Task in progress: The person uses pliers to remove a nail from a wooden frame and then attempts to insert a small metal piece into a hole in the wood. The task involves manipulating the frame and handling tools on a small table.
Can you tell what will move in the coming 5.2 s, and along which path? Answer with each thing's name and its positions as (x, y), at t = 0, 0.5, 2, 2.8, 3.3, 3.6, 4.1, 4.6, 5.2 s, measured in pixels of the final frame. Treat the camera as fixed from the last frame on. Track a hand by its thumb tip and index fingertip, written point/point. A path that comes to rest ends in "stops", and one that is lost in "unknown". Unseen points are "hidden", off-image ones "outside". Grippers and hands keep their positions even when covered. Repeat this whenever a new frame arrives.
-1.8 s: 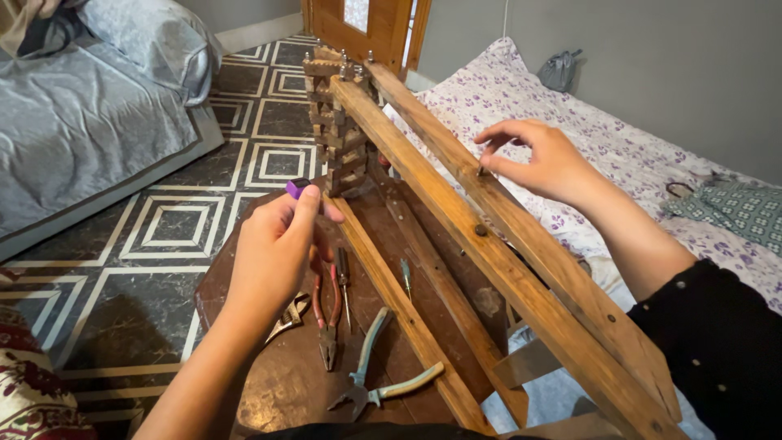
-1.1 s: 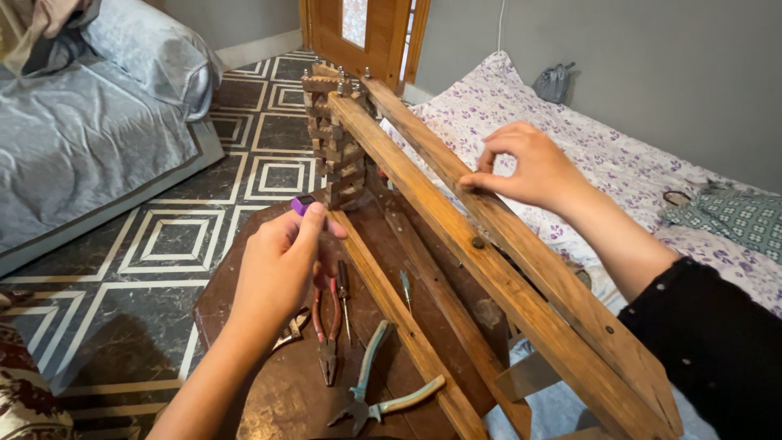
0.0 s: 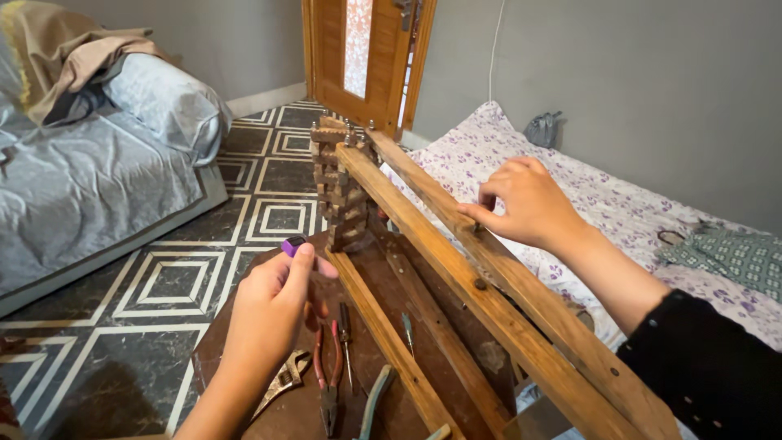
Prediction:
left hand: (309, 250)/(332, 278) (305, 255)/(327, 288) (332, 267)/(350, 294) (331, 268)/(347, 297) (328, 271)/(344, 299) (331, 271)/(350, 304) (340, 279)/(354, 309) (322, 288)/(335, 320) (334, 291)/(347, 323)
right hand: (466, 215)/(485, 212) (477, 227)/(479, 218) (465, 216)/(468, 209) (477, 229)/(472, 221) (475, 225)/(468, 218) (470, 221)/(480, 222) (474, 231)/(471, 211) (473, 228)/(482, 222) (481, 224)/(471, 207)

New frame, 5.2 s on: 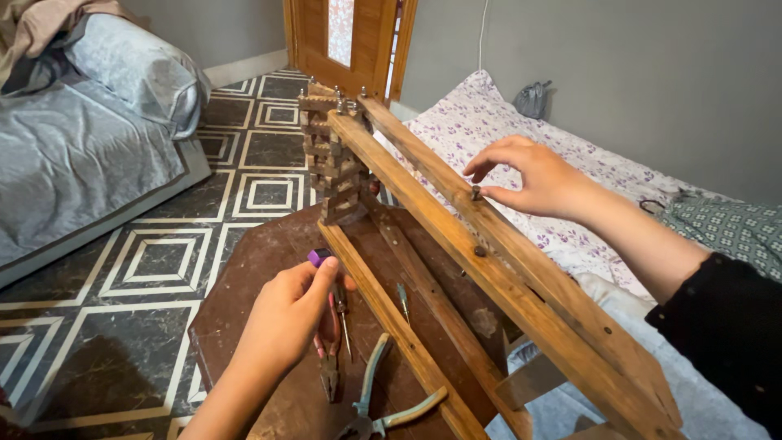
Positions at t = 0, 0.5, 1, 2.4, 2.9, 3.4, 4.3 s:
left hand: (335, 260)/(347, 292) (314, 262)/(329, 293) (306, 254)/(324, 286) (312, 268)/(328, 293) (304, 263)/(321, 273) (307, 269)/(316, 272) (284, 267)/(303, 301)
right hand: (480, 191)/(470, 175) (475, 196)/(475, 186) (470, 189)/(483, 182) (466, 191)/(481, 188) (471, 198)/(469, 186) (475, 178)/(486, 177) (472, 196)/(468, 186)

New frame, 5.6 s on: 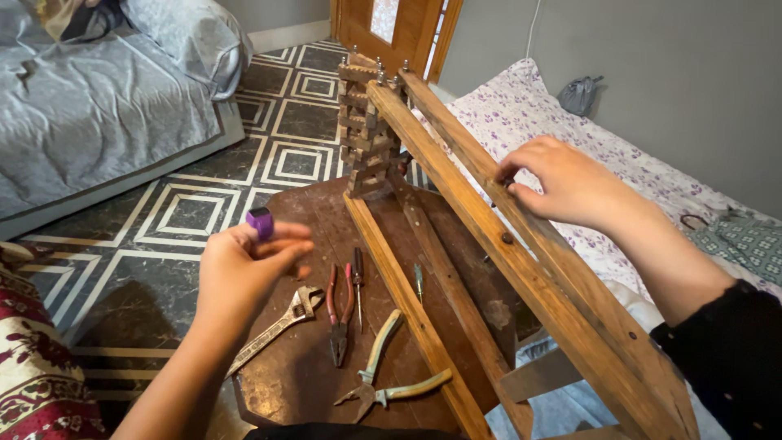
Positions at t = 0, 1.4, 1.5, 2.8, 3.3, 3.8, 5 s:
metal bolt: (507, 185) (501, 189) (497, 192) (500, 187) (506, 183) (495, 197) (503, 188)
left hand: (301, 245)/(303, 230) (312, 235)/(334, 248) (309, 233)/(334, 248) (293, 210)/(328, 240) (280, 194)/(320, 226) (296, 199)/(333, 229) (279, 197)/(318, 228)
right hand: (507, 186)/(503, 172) (506, 190)/(509, 181) (499, 190)/(521, 187) (507, 190)/(506, 183) (509, 186)/(509, 181) (493, 189)/(513, 186) (512, 188)/(505, 181)

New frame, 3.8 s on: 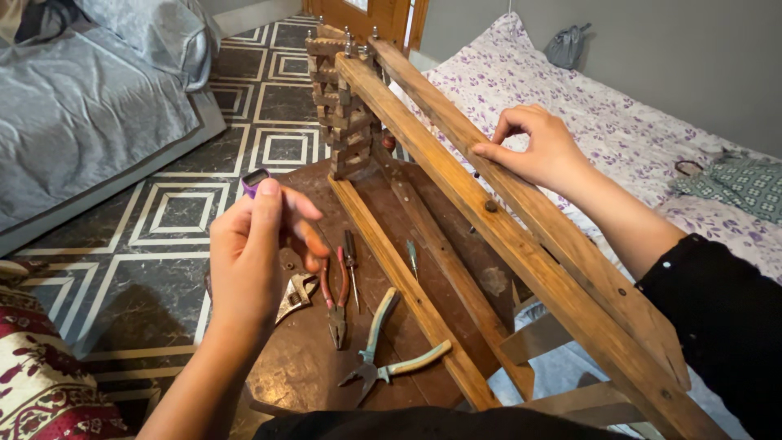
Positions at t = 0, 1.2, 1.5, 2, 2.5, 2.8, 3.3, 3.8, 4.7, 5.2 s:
metal bolt: (481, 160) (489, 150) (487, 155) (494, 145) (494, 151) (493, 148) (494, 135) (488, 155) hidden hidden
left hand: (267, 185)/(312, 212) (248, 185)/(296, 214) (244, 186)/(293, 214) (239, 186)/(288, 212) (248, 188)/(296, 216) (250, 190)/(297, 217) (251, 192)/(297, 219) (241, 195)/(289, 221) (58, 200)/(117, 220) outside
right hand: (478, 153)/(499, 147) (498, 149)/(491, 143) (485, 152)/(507, 142) (504, 149)/(498, 139) (502, 146)/(498, 137) (499, 153)/(497, 143) (499, 143)/(492, 134) (493, 145)/(510, 145) (315, 326)/(315, 314) (290, 270)/(293, 260)

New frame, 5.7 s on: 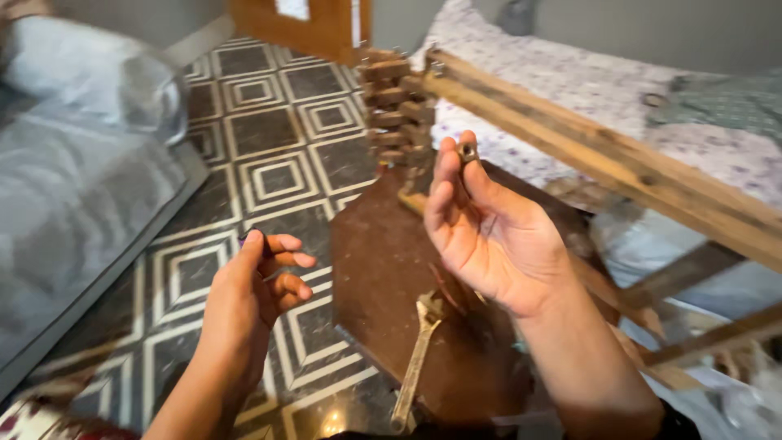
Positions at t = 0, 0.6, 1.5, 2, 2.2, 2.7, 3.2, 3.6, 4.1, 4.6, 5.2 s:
wooden folding frame: (586, 156) (586, 156) (586, 156) (586, 156) (586, 175) (543, 205) (516, 225) (542, 210) (569, 162) (555, 180) (553, 178)
small metal nut: (468, 152) (548, 233) (660, 157) (735, 106) hidden hidden hidden hidden hidden hidden hidden
left hand: (251, 234)/(293, 247) (397, 210)/(428, 230) (496, 229)/(516, 242) (573, 172)/(591, 140) (563, 179)/(573, 160) (553, 209)/(556, 185) (541, 228)/(543, 208) (561, 230)/(541, 194) (574, 98)/(568, 79) (563, 161)/(547, 109) (559, 161)/(559, 108)
right hand: (479, 174)/(470, 149) (567, 244)/(556, 232) (713, 270)/(675, 256) (759, 106)/(722, 98) (665, 119)/(647, 124) (628, 119)/(624, 120) (624, 119)/(622, 120) (632, 116)/(630, 115) (652, 109)/(646, 106) (656, 106)/(652, 95) (594, 179)/(584, 178)

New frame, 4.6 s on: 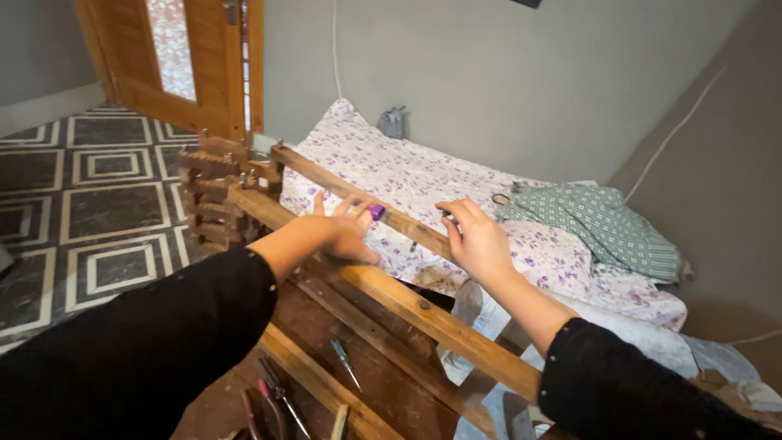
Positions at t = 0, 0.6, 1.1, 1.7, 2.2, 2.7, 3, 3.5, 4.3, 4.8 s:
left hand: (379, 266)/(370, 211) (374, 266)/(382, 211) (376, 264)/(390, 208) (379, 251)/(384, 204) (386, 213)/(380, 212) (385, 214)/(380, 208) (386, 215)/(381, 205) (386, 216)/(380, 205) (373, 231)/(383, 204) (371, 239)/(383, 207)
right hand: (444, 221)/(440, 210) (422, 280)/(414, 278) (418, 249)/(416, 242) (420, 251)/(419, 247) (419, 249)/(413, 249) (422, 245)/(412, 246) (421, 243)/(402, 242) (423, 245)/(413, 242) stops

